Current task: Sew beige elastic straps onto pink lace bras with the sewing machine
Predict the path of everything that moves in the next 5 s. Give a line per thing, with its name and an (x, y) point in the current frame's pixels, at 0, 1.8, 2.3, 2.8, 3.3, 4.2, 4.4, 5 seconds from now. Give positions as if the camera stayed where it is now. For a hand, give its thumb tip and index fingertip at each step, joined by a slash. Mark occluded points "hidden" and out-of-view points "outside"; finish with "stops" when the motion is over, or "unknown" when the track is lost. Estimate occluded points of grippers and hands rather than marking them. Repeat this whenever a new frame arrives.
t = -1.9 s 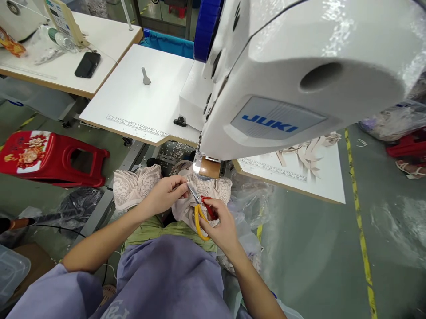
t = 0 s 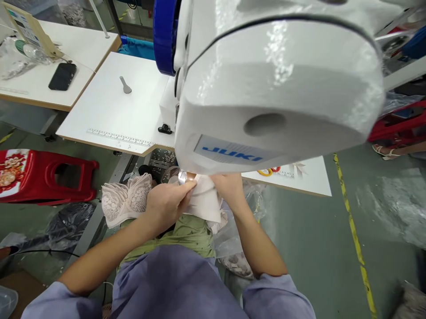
pink lace bra: (202, 200) (197, 197) (200, 197) (196, 200) (187, 222) (183, 218) (200, 242) (190, 249)
left hand: (189, 190)/(193, 184) (183, 184)/(185, 182) (186, 186)/(188, 183) (181, 189)/(186, 185) (184, 219)/(183, 221) (162, 196)/(158, 193) (202, 224)/(196, 220) (199, 222)/(192, 224)
right hand: (208, 167)/(208, 167) (204, 164)/(201, 158) (208, 163)/(206, 165) unknown

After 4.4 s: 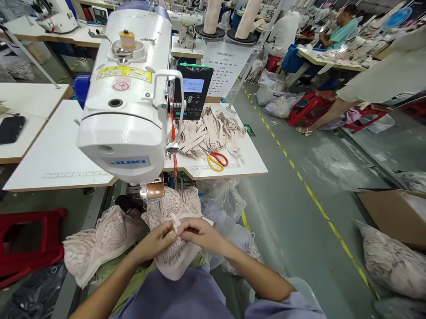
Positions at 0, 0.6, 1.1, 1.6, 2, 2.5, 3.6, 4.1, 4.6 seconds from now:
red and yellow scissors: (215, 159) (215, 159) (215, 159) (215, 159) (215, 159) (215, 159) hidden hidden (211, 170)
pink lace bra: (174, 248) (164, 257) (155, 272) (160, 256) (161, 250) (162, 231) (156, 228) (156, 225) (155, 229)
beige elastic strap: hidden hidden hidden (167, 210) (168, 212) (170, 208) (160, 194) (157, 194) hidden
left hand: (173, 231)/(171, 230) (166, 228)/(164, 234) (167, 243)/(159, 252) (161, 228)/(156, 240) (158, 225)/(154, 239) (160, 226)/(161, 226) (151, 209)/(161, 201) (149, 211)/(157, 203) (145, 222)/(144, 233)
right hand: (184, 231)/(180, 230) (186, 146)/(185, 147) (175, 242)/(173, 245) (170, 214)/(166, 218) (161, 228)/(154, 229) (165, 209)/(162, 212) (164, 178)/(170, 176) unknown

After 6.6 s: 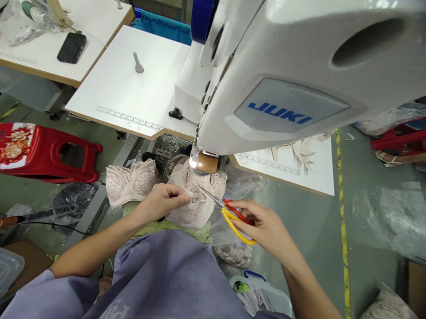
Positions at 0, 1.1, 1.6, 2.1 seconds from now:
red and yellow scissors: (232, 215) (298, 153) (320, 157) (320, 157)
pink lace bra: (190, 204) (204, 201) (217, 228) (211, 225)
beige elastic strap: hidden hidden (226, 219) (217, 201)
left hand: (191, 196)/(184, 207) (202, 205)/(192, 211) unknown
right hand: (234, 219)/(228, 207) (301, 144)/(292, 144) (230, 231)/(232, 223) (222, 197)/(220, 195)

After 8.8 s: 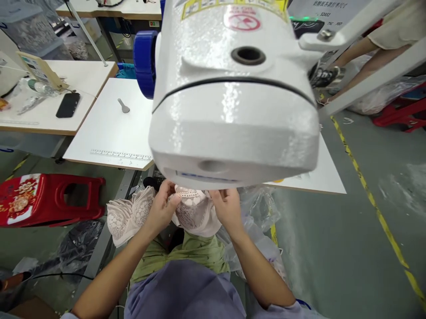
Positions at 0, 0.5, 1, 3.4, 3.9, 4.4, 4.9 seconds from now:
pink lace bra: (196, 211) (194, 210) (196, 209) (188, 253) (190, 228) (173, 225) (164, 257)
beige elastic strap: hidden hidden hidden hidden hidden (180, 212) (183, 257)
left hand: (179, 193)/(180, 181) (174, 187)/(177, 188) (173, 183)/(175, 192) (193, 259)/(174, 254) unknown
right hand: (211, 185)/(210, 178) (206, 188)/(208, 181) (200, 190)/(208, 181) (178, 246)/(174, 237) (200, 209)/(198, 212) (178, 223)/(176, 220) (177, 284)/(176, 275)

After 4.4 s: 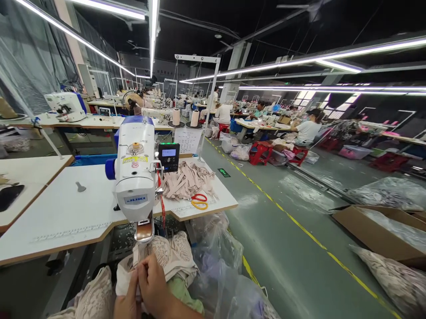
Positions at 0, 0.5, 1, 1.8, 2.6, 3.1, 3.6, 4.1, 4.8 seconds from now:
pink lace bra: (136, 273) (129, 310) (126, 285) hidden (136, 270) (143, 266) (144, 264) (145, 261) (134, 244)
beige elastic strap: (141, 257) (147, 302) (143, 278) hidden (155, 274) (159, 272) (160, 267) (162, 259) (153, 231)
left hand: (142, 270)/(154, 268) (141, 318)/outside (136, 279)/(140, 283) unknown
right hand: (140, 265)/(139, 268) outside (148, 284)/(143, 284) unknown

